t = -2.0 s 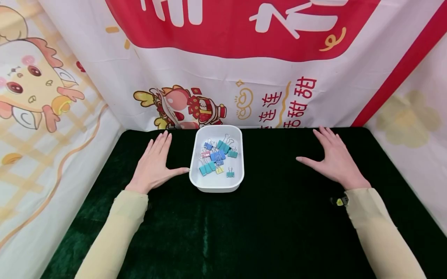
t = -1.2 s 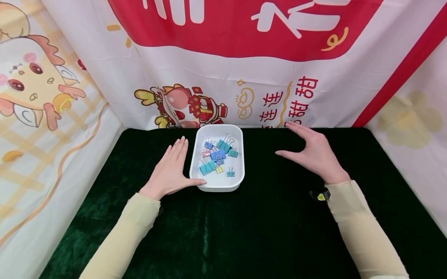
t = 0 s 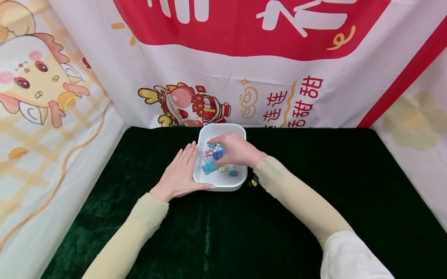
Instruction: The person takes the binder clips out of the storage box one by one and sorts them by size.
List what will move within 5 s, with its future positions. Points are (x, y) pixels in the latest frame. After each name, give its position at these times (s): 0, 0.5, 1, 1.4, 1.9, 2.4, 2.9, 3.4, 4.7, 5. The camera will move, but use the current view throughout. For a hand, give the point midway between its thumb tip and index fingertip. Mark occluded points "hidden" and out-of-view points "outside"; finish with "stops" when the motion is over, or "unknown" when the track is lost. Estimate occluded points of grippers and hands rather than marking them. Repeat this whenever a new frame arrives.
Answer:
large teal binder clip: (210, 167) (210, 167) (212, 169) (212, 172) (210, 168) (219, 156) (245, 146) (271, 146) (283, 154) (282, 153)
right hand: (207, 155) (204, 160) (203, 158) (204, 161) (204, 157) (216, 144) (244, 134) (271, 134) (280, 141) (280, 141)

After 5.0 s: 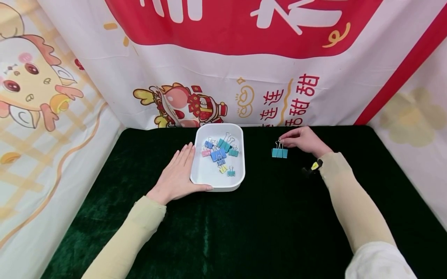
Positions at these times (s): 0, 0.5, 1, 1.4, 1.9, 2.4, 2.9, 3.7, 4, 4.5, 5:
right hand: (278, 140) (277, 140) (279, 129) (275, 123) (265, 120) (247, 124) (229, 130) (213, 141) (214, 145) (216, 150) (215, 157)

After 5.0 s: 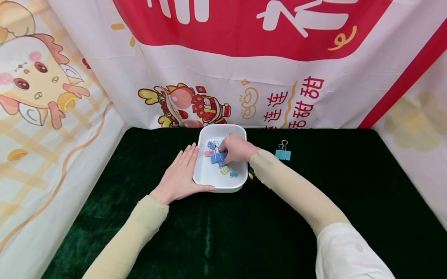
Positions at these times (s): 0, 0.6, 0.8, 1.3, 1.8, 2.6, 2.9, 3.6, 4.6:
large blue binder clip: (219, 157) (217, 159) (217, 156) (222, 149) (231, 144) (274, 132) (287, 134) (308, 140) (306, 154)
right hand: (218, 157) (216, 160) (216, 157) (222, 151) (231, 147) (273, 134) (286, 136) (307, 142) (307, 155)

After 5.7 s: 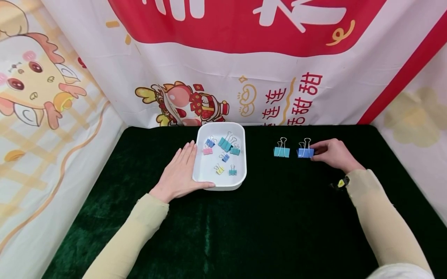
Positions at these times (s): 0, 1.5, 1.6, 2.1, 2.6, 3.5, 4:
right hand: (306, 153) (287, 129) (282, 128) (255, 128) (233, 131) (223, 135) (220, 139)

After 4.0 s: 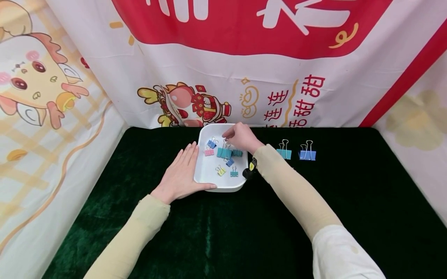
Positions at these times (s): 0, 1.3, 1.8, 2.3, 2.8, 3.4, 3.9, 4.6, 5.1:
large teal binder clip: (224, 153) (224, 155) (222, 157) (222, 151) (232, 140) (268, 132) (308, 132) (336, 146) (334, 153)
right hand: (222, 141) (221, 149) (221, 156) (220, 154) (230, 142) (266, 134) (305, 134) (332, 147) (331, 153)

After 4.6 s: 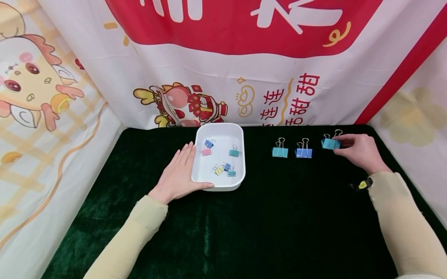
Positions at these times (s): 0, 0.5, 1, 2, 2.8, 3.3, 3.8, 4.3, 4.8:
large teal binder clip: (331, 143) (329, 150) stops
right hand: (328, 144) (327, 151) (327, 153) (330, 135) (309, 128) (288, 130) (266, 135) (242, 140) (224, 136)

